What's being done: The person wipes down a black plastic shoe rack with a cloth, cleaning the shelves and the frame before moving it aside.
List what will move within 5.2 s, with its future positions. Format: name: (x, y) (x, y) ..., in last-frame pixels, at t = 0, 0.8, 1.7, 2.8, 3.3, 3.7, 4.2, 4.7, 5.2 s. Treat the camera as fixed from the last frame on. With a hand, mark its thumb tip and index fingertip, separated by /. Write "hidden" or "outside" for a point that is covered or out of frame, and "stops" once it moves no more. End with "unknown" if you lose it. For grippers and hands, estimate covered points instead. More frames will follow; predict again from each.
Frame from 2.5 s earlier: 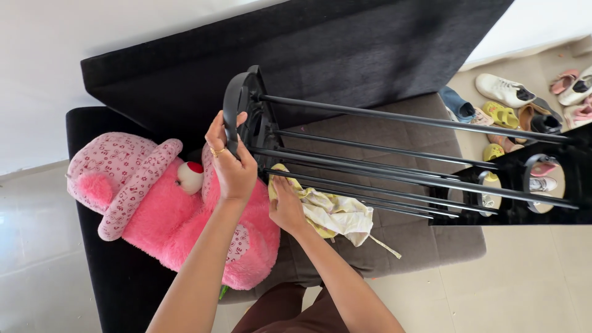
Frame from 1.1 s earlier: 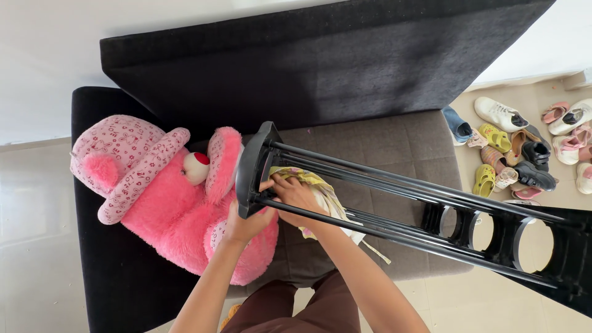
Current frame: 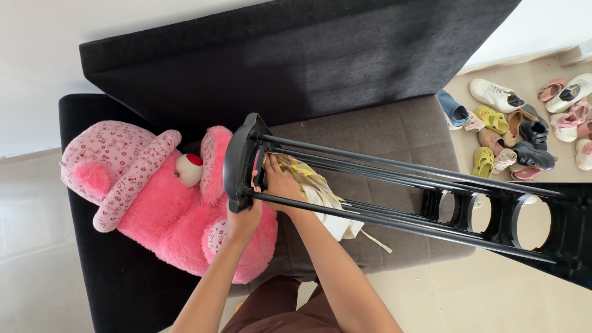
left hand: (258, 190)/(255, 175) (258, 189)/(261, 179) (255, 190)/(256, 184) (254, 187)/(252, 184) (253, 189)/(248, 187) (254, 184)/(250, 183) (254, 182)/(251, 183) (252, 190)/(252, 189) (251, 193)/(251, 193)
right hand: (256, 190)/(269, 154) (272, 194)/(268, 158) (263, 184)/(272, 149) (271, 165)/(268, 160) (264, 191)/(254, 169) (265, 179)/(253, 159) (260, 189)/(254, 182) (266, 190)/(256, 179) (269, 173)/(263, 161)

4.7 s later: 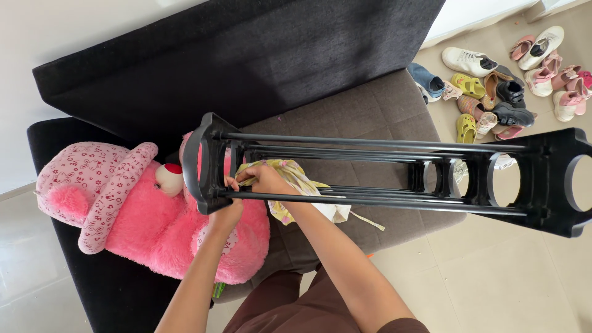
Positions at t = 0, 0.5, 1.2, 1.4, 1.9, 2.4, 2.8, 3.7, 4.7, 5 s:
black plastic shoe rack: (350, 174) (350, 176) (349, 178) (348, 178) (355, 170) (371, 160) (373, 141) (375, 128) stops
yellow and white patterned cloth: (296, 188) (295, 190) (291, 192) (289, 192) (292, 187) (295, 185) (300, 180) (312, 186) stops
left hand: (236, 189)/(235, 188) (235, 193)/(236, 193) (236, 195)/(232, 185) (237, 194)/(232, 184) (241, 182)/(242, 177) (247, 156)/(241, 142) (248, 138)/(243, 131) (243, 122)/(240, 118) (242, 109)/(243, 107) (242, 106)/(245, 103)
right hand: (251, 187)/(239, 179) (251, 171)/(244, 159) (255, 189)/(240, 180) (263, 181)/(255, 169) (270, 170)/(262, 157) (298, 159)/(295, 150) (308, 175)/(304, 171) (262, 173)/(254, 144) (263, 156)/(248, 134) (263, 154)/(249, 138)

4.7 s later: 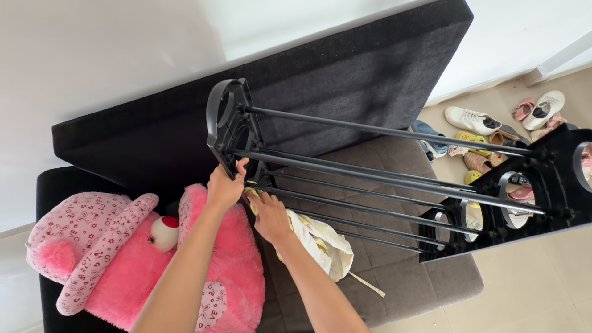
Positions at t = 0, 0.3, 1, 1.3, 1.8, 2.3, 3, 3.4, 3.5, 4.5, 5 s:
black plastic shoe rack: (372, 183) (374, 184) (375, 186) (370, 185) (370, 189) (368, 195) (368, 190) (367, 193) (369, 195) (345, 166) (345, 175)
yellow and white patterned cloth: (314, 240) (315, 244) (314, 248) (312, 249) (308, 241) (310, 246) (311, 244) (310, 246) (311, 245) (299, 261) (292, 263)
left hand: (242, 168)/(243, 166) (242, 166)/(245, 162) (245, 167)/(246, 159) (243, 164)/(245, 157) (239, 170)/(241, 165) (240, 176)/(243, 168) (237, 175)/(241, 168) (238, 178)/(242, 169) (241, 181)/(243, 171) (240, 208)/(239, 222) (263, 227)/(255, 221)
right hand: (261, 213)/(247, 191) (261, 212)/(248, 195) (260, 214)/(249, 196) (263, 230)/(264, 217) (250, 207)/(245, 192) (256, 219)/(256, 203) (271, 231)/(271, 231) (276, 219)/(289, 209) (280, 220)/(289, 216) (292, 202)/(302, 195) (289, 205)/(302, 197)

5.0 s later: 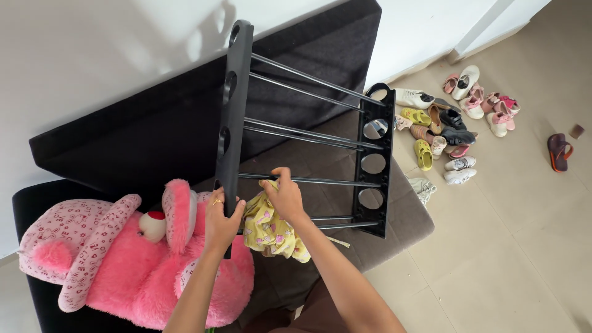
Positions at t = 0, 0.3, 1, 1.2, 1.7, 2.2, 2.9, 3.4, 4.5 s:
yellow and white patterned cloth: (273, 229) (273, 230) (276, 236) (276, 237) (284, 233) (281, 234) (290, 233) (292, 234) (284, 239)
left hand: (243, 202)/(236, 200) (240, 205)/(230, 193) (248, 221)/(219, 198) (248, 222)/(219, 198) (252, 224)/(217, 195) (247, 220)/(213, 194) (250, 222)/(216, 196) stops
right hand: (263, 182)/(274, 175) (254, 198)/(258, 195) (245, 188)/(237, 181) (242, 188)/(237, 189) (238, 187)/(237, 187) (241, 190)/(237, 184) (234, 198)/(236, 198) (235, 203)/(229, 193) (239, 208)/(235, 214)

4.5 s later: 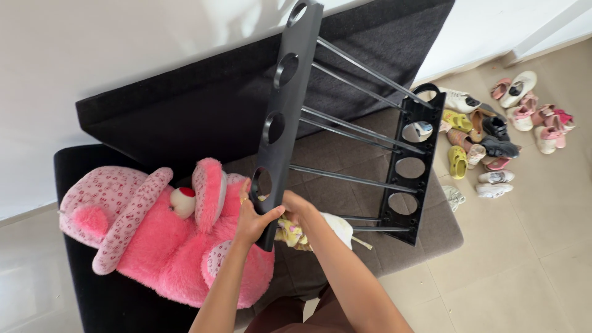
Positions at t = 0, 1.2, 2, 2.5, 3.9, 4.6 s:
yellow and white patterned cloth: (310, 231) (324, 224) (333, 225) (322, 233) (332, 218) (353, 217)
left hand: (283, 209)/(251, 180) (282, 199)/(258, 178) (278, 197)/(250, 179) (275, 196)/(249, 182) (316, 139)/(286, 117) (286, 164)/(291, 145)
right hand: (269, 194)/(263, 199) (306, 192)/(297, 175) (294, 209)/(284, 207) (295, 212)/(284, 211) (360, 197)/(343, 193) (403, 181)/(389, 177)

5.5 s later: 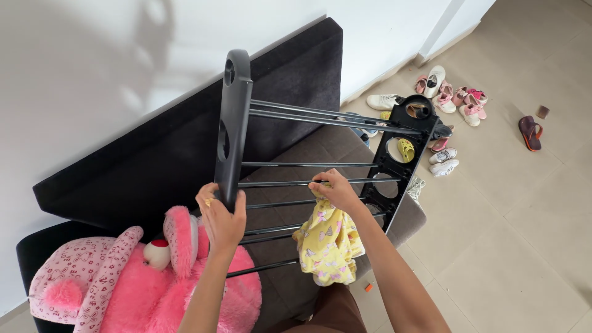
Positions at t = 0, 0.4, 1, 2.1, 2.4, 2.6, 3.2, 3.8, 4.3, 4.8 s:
black plastic shoe rack: (314, 176) (326, 162) (332, 188) (321, 177) (321, 179) (322, 179) (321, 181) (324, 183) (316, 185) (317, 188)
yellow and white patterned cloth: (328, 240) (331, 223) (340, 229) (348, 237) (331, 244) (329, 242) (319, 243) (305, 235) (312, 233) (312, 236)
left hand: (242, 192)/(221, 187) (240, 177)/(231, 179) (239, 201)/(239, 194) (226, 199)/(223, 193) (228, 195)/(215, 187) (231, 199)/(210, 192) (228, 203)/(222, 195) (228, 214)/(222, 210) (230, 220)/(226, 210) (231, 224)/(227, 216)
right hand: (310, 185)/(312, 183) (317, 174)/(322, 167) (315, 210)/(318, 202) (373, 215)/(367, 201) (343, 230)/(340, 221) (341, 227)/(340, 213) (314, 226)/(321, 226) (257, 213)/(259, 208) (251, 220)/(249, 203) (252, 227)/(250, 218)

